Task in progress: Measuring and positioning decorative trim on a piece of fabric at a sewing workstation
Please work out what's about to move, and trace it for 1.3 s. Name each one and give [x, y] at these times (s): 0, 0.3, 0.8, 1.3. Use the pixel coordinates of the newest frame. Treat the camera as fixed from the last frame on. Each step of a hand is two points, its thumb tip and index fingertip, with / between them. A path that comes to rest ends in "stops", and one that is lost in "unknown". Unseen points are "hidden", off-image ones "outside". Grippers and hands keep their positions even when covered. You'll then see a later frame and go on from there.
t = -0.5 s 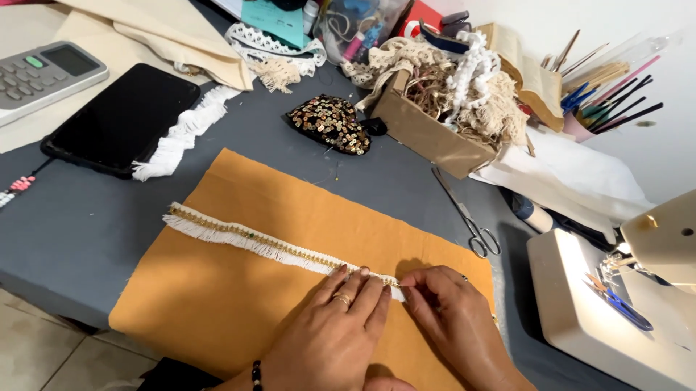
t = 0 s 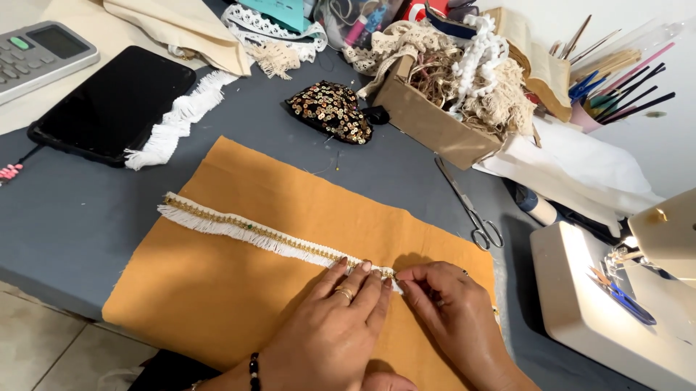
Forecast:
white fringe trim with gold braid: [304, 251] [313, 256] [323, 259] [337, 261]
left hand: [402, 355]/[388, 280] outside/[391, 293] outside/[401, 283] outside/[473, 310]
right hand: [404, 286]/[403, 280] [417, 284]/[417, 268] [482, 277]/[467, 260] [507, 310]/[493, 302]

